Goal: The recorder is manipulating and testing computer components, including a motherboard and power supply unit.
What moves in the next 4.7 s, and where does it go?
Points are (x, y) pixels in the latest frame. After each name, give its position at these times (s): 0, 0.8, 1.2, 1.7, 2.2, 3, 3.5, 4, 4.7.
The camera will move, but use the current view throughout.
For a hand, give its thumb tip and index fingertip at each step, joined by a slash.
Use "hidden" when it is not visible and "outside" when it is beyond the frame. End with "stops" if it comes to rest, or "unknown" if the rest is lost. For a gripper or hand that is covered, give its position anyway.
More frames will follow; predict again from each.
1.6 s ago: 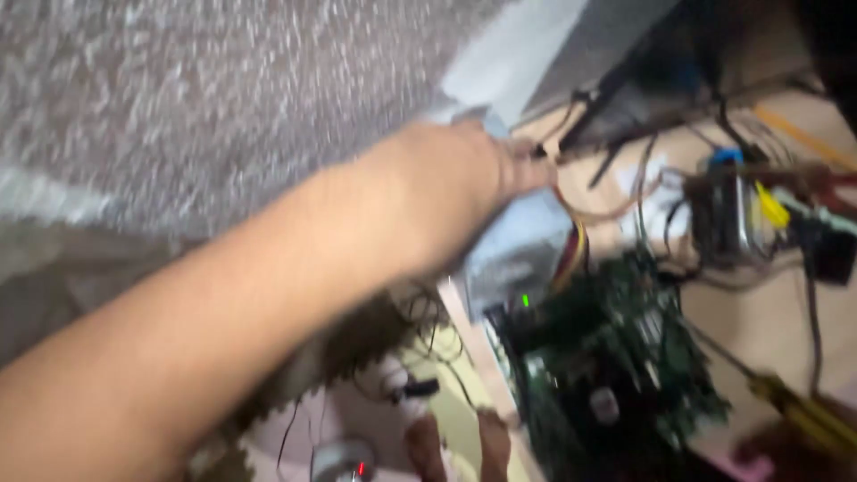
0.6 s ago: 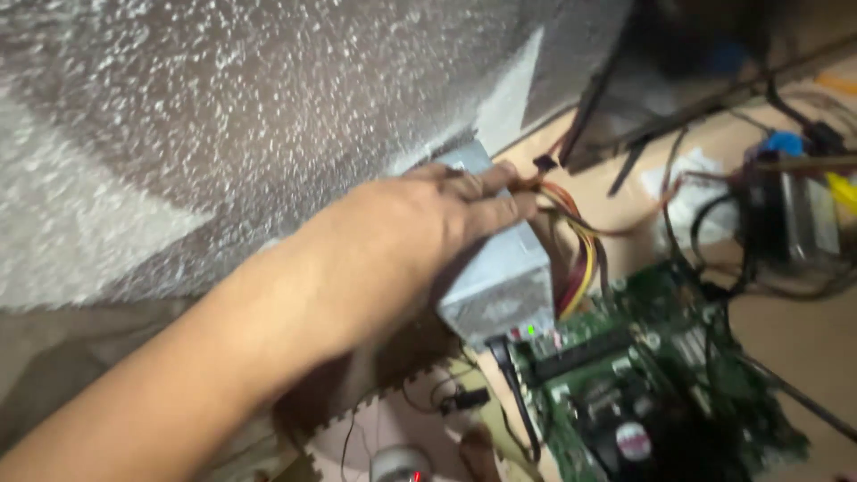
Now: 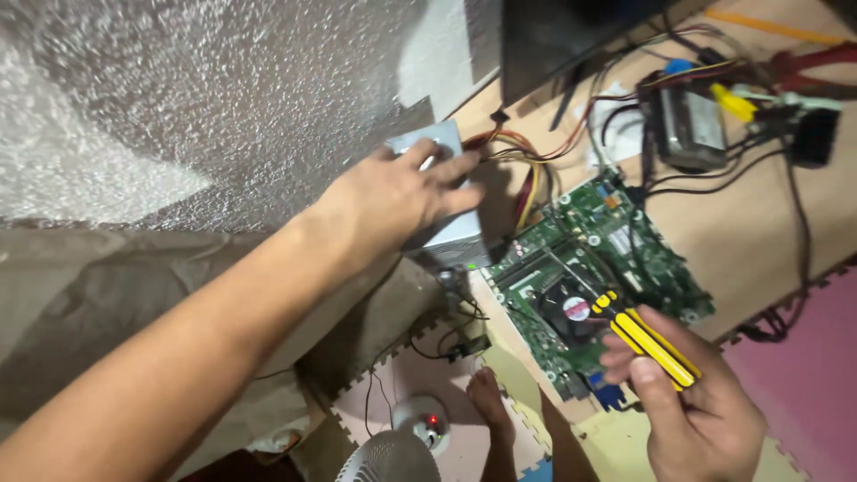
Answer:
gray metal power supply unit: (439, 201) (430, 199) (447, 191) (443, 204) (446, 209) (447, 209) (457, 210) hidden hidden
yellow and black screwdriver: (629, 328) (660, 358) (648, 318) (445, 185) (426, 164) (420, 169) (433, 175) hidden hidden
black power cord with plug: hidden hidden hidden (433, 219) (455, 218) (451, 222) (389, 291) (411, 322) (423, 310)
left hand: (399, 220)/(475, 188) (416, 239)/(373, 180) (431, 241)/(385, 174) (412, 255)/(398, 235) (413, 238)/(421, 243) (416, 244)/(421, 252) (378, 316)/(384, 320) (415, 339)/(419, 340) (434, 385)/(432, 382)
right hand: (641, 362)/(648, 314) (665, 382)/(675, 338) (629, 309)/(633, 289) (425, 207)/(438, 166) (402, 181)/(429, 157) (393, 178)/(424, 161) (409, 176)/(431, 158) unknown

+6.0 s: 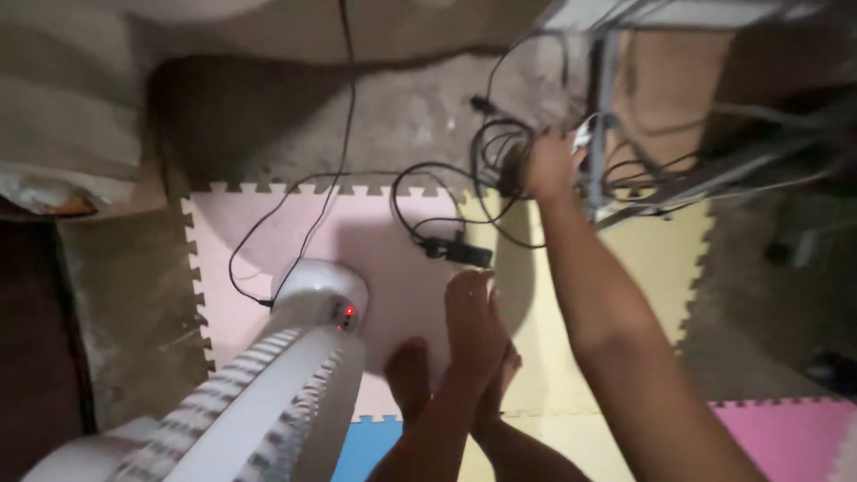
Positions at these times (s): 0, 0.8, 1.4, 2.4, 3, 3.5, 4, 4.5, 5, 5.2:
black power cord with plug: (482, 106) (496, 181) (656, 167) (648, 190) (633, 204) (637, 227) (627, 222) (643, 195) (824, 42) outside
left hand: (499, 294)/(496, 275) (553, 219)/(553, 235) (786, 220)/(743, 205) (773, 235)/(730, 223) (727, 250)/(695, 241) (735, 274)/(708, 263) (724, 269)/(693, 257) (746, 242)/(712, 230) outside outside
right hand: (529, 157)/(539, 144) outside outside outside outside outside outside outside unknown

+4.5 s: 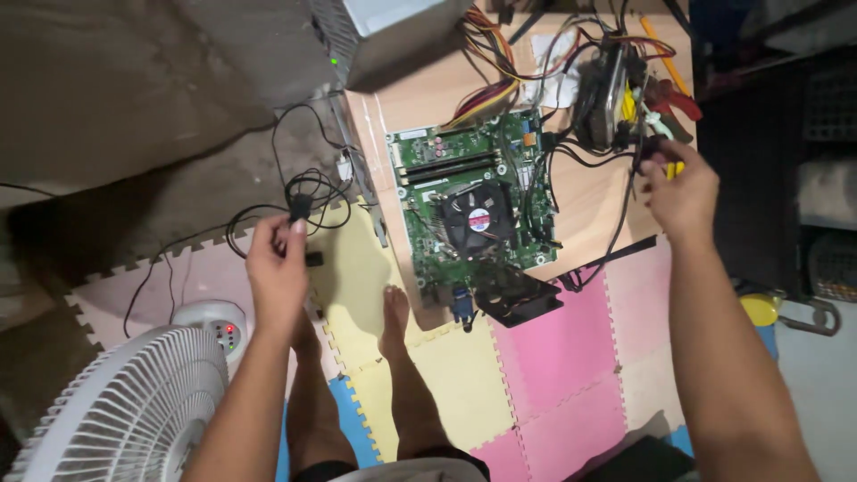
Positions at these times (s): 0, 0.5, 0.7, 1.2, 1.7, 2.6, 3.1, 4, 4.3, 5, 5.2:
gray metal power supply unit: (388, 32) (388, 32) (356, 6) (350, 7) (364, 17) (359, 9) (358, 6) outside (366, 1) outside outside
yellow and black screwdriver: (674, 169) (476, 43) outside outside outside outside outside outside outside outside outside
black power cord with plug: (300, 208) (296, 114) (291, 68) (285, 64) (288, 53) (291, 44) (301, 45) (273, 45) (274, 49) (277, 58) (267, 58)
left hand: (298, 226)/(292, 223) (284, 128)/(275, 116) (277, 89)/(268, 78) (267, 79)/(263, 76) (274, 70)/(265, 64) (280, 60)/(272, 61) (284, 72)/(286, 55) (272, 48)/(269, 48) (272, 66)/(267, 75) (284, 80)/(280, 73) (275, 84)/(271, 76)
right hand: (643, 164)/(657, 142) (428, 49)/(442, 0) outside outside outside outside outside outside outside outside outside

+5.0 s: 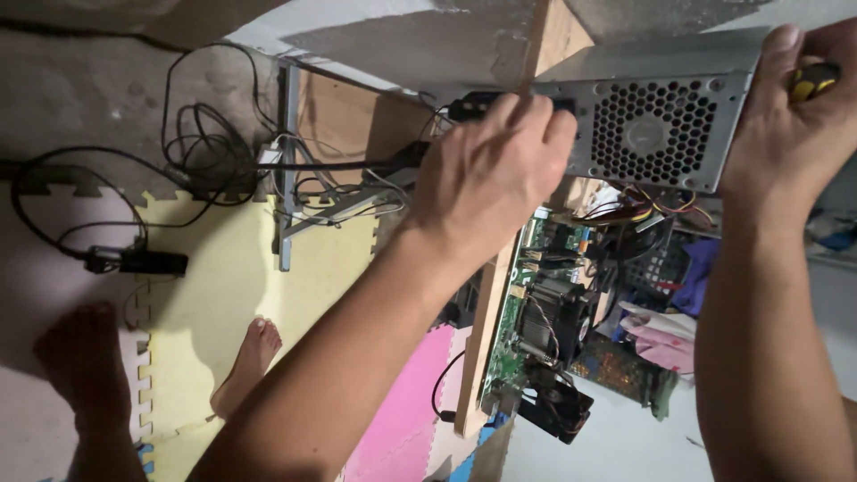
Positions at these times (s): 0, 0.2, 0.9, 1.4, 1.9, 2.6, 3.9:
gray metal power supply unit: (649, 120) (647, 118) (643, 113) (639, 116) (631, 114) (642, 109) (723, 128)
yellow and black screwdriver: (811, 82) (816, 80) (804, 70) (807, 72) (793, 75) (797, 69) (688, 82)
black power cord with plug: (552, 107) (551, 105) (519, 124) (532, 113) (535, 109) hidden (570, 117)
left hand: (531, 129)/(539, 121) (530, 132)/(538, 123) (487, 142)/(488, 127) (520, 141)/(521, 131) (524, 136)/(527, 135) (530, 126)/(533, 119) (517, 143)/(520, 121)
right hand: (786, 49)/(781, 69) (782, 53)/(770, 65) (777, 48)/(743, 50) (782, 47)/(767, 62) (772, 41)/(765, 66) (768, 43)/(766, 66) (699, 61)/(708, 59)

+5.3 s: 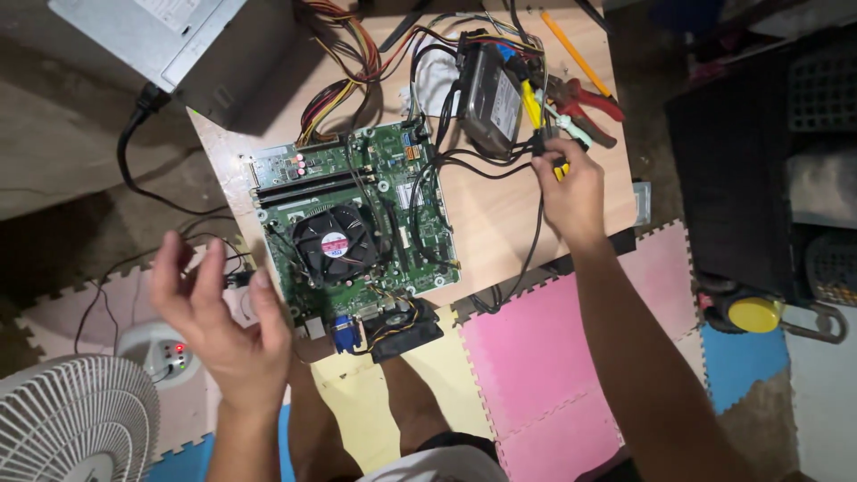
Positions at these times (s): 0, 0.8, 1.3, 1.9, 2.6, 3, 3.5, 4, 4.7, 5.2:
yellow and black screwdriver: (560, 169) (558, 170) (551, 170) (486, 219) (387, 208) (385, 217) (486, 239) (534, 277) (531, 343) (514, 329)
small black case fan: (404, 331) (404, 331) (404, 331) (404, 331) (404, 331) (404, 331) (404, 323) (406, 326) (416, 307) (417, 311)
left hand: (256, 273)/(216, 247) (296, 279)/(270, 248) (298, 280)/(275, 250) (340, 288)/(276, 234) (339, 292)/(273, 221) (339, 292)/(274, 221) (378, 348)/(349, 315) (382, 356)/(373, 329) (379, 327)/(360, 297) (379, 327)/(357, 297)
right hand: (536, 159)/(548, 143) (534, 161)/(544, 148) (522, 161)/(533, 149) (481, 193)/(478, 184) (370, 225)/(381, 199) (365, 234)/(378, 203) (479, 235)/(488, 225) (535, 273)/(537, 265) (518, 334)/(519, 321) (503, 324)/(510, 318)

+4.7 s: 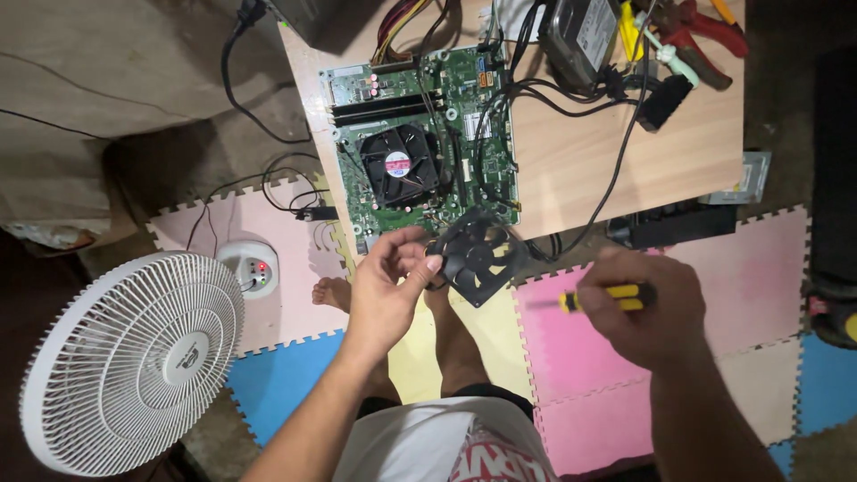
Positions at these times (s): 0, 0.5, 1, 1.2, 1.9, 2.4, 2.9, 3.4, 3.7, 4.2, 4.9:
yellow and black screwdriver: (596, 299) (578, 281) (591, 282) (589, 254) (516, 184) (500, 186) (492, 202) (595, 223) (568, 192) (547, 178) (530, 183)
small black case fan: (478, 256) (478, 259) (475, 265) (467, 275) (484, 292) (471, 296) (489, 289) (476, 268) (464, 261) (455, 266) (455, 266)
left hand: (438, 264)/(423, 234) (437, 264)/(420, 233) (437, 270)/(421, 238) (435, 286)/(419, 254) (411, 328)/(407, 308) (403, 334)/(401, 312) (419, 333)/(424, 309) (444, 305)/(438, 289) (445, 291)/(436, 272) (397, 216)/(363, 157) (411, 202)/(383, 122)
right hand: (582, 288)/(586, 274) (567, 274)/(576, 270) (575, 276)/(581, 273) (559, 252)/(561, 254) (466, 202)/(478, 194) (470, 198)/(494, 196) (462, 218)/(482, 213) (571, 222)/(570, 208) (569, 216)/(554, 189) (540, 226)/(525, 200) (430, 209)/(456, 210)

